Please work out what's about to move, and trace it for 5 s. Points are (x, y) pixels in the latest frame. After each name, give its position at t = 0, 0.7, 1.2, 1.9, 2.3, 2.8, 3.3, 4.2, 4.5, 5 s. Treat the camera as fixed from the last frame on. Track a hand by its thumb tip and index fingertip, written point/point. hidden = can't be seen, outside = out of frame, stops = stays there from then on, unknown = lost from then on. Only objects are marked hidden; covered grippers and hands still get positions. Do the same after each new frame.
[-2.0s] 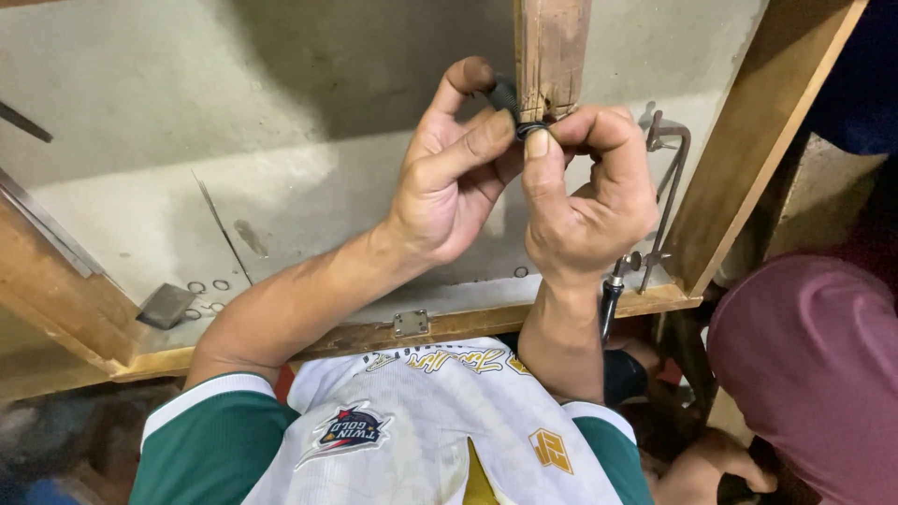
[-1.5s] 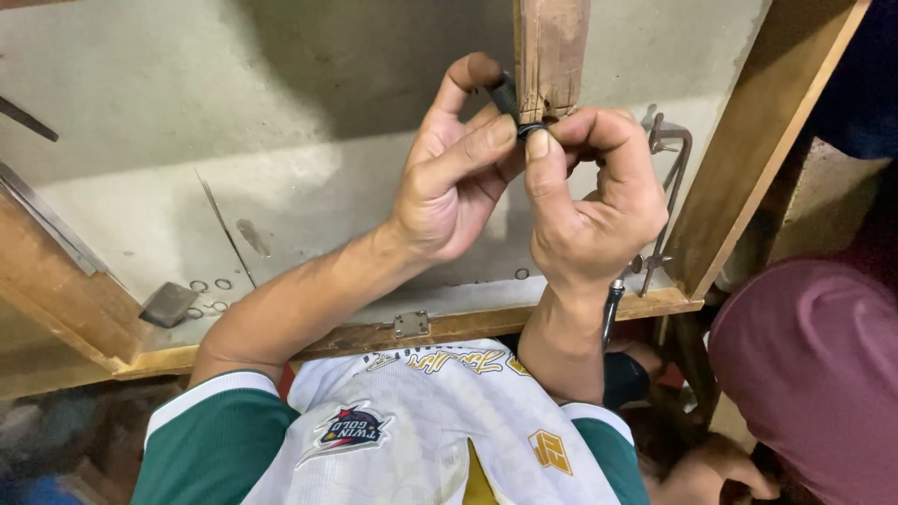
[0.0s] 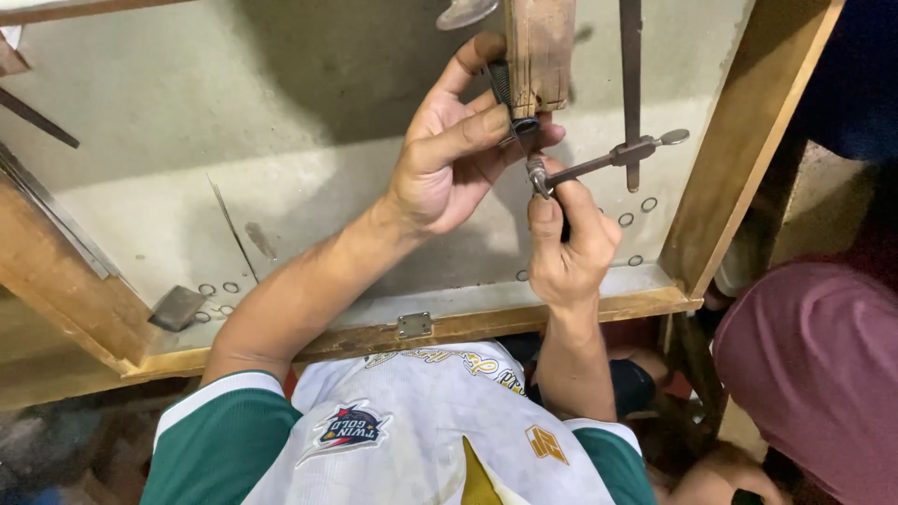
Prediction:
jeweler's saw with black handle: (617, 140) (597, 137) (596, 140) (602, 149) (606, 179) (553, 191) (542, 190) (540, 193) (539, 198) (544, 216)
right hand: (549, 200)/(545, 165) (545, 198)/(522, 173) (538, 194)/(520, 183) (534, 198)/(520, 175) (525, 226)/(549, 177) (509, 231)/(539, 197) (506, 231)/(536, 194) (507, 227)/(529, 187) (507, 234)/(529, 194) (508, 244)/(526, 202)

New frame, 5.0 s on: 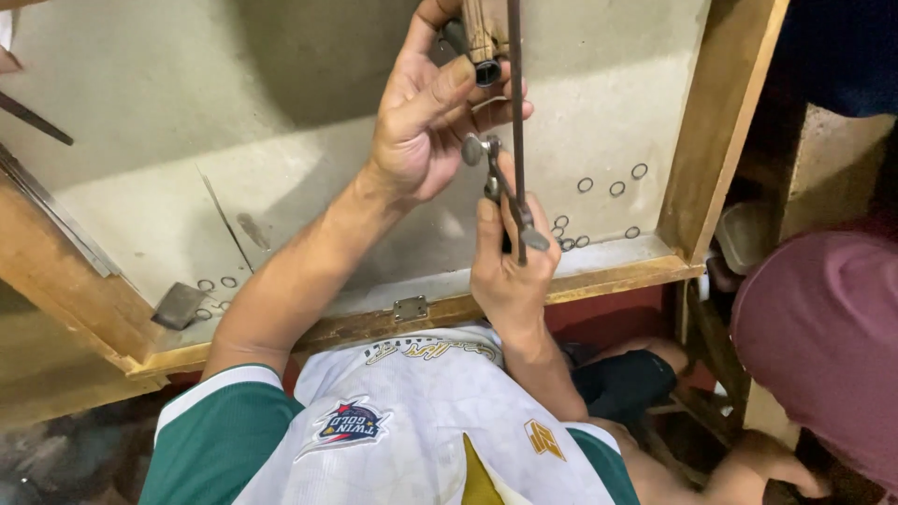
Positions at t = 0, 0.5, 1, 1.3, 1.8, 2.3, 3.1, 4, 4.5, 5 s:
jeweler's saw with black handle: (512, 166) (509, 139) (510, 144) (510, 149) (509, 145) (506, 187) (509, 176) (512, 175) (514, 180) (545, 219)
small coiled wire ring: (487, 74) (484, 71) (486, 70) (488, 72) (485, 68) (483, 71) (486, 69) (485, 68) (484, 72) (492, 222)
left hand: (472, 76)/(462, 8) (469, 72)/outside (468, 72)/(464, 1) (469, 75)/(468, 5) (468, 70)/(465, 5) (468, 70)/(462, 6) (467, 75)/(466, 4) (468, 75)/(464, 6) (470, 85)/(457, 0) (457, 224)/(458, 181)
right hand: (486, 206)/(501, 163) (485, 178)/(495, 137) (486, 187)/(480, 175) (485, 190)/(479, 181) (487, 184)/(485, 164) (486, 229)/(501, 190) (487, 218)/(498, 176) (488, 222)/(501, 181) (490, 223)/(507, 179) (498, 273)/(513, 236)

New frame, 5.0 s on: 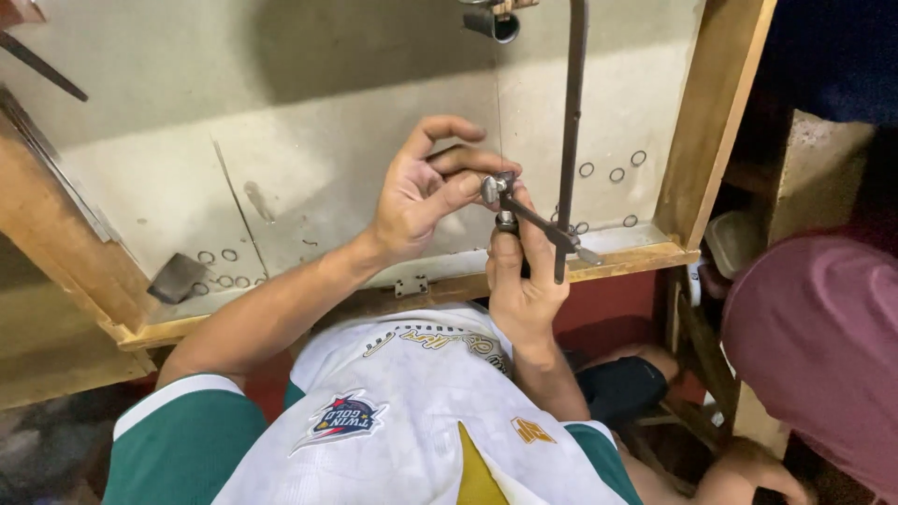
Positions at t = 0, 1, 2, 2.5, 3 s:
jeweler's saw with black handle: (554, 182) (559, 146) (672, 179) (636, 123) (636, 123)
dark metal tube mandrel: (492, 25) (492, 25) (492, 25) (492, 25) (511, 40)
small coiled wire ring: (505, 180) (500, 209) hidden hidden hidden
left hand: (471, 180)/(473, 139) (497, 222)/(493, 204) (574, 160)/(556, 144) outside outside
right hand: (507, 238)/(522, 201) (521, 253)/(513, 217) (614, 249)/(640, 232) (572, 148)/(599, 130) (501, 45)/(531, 31)

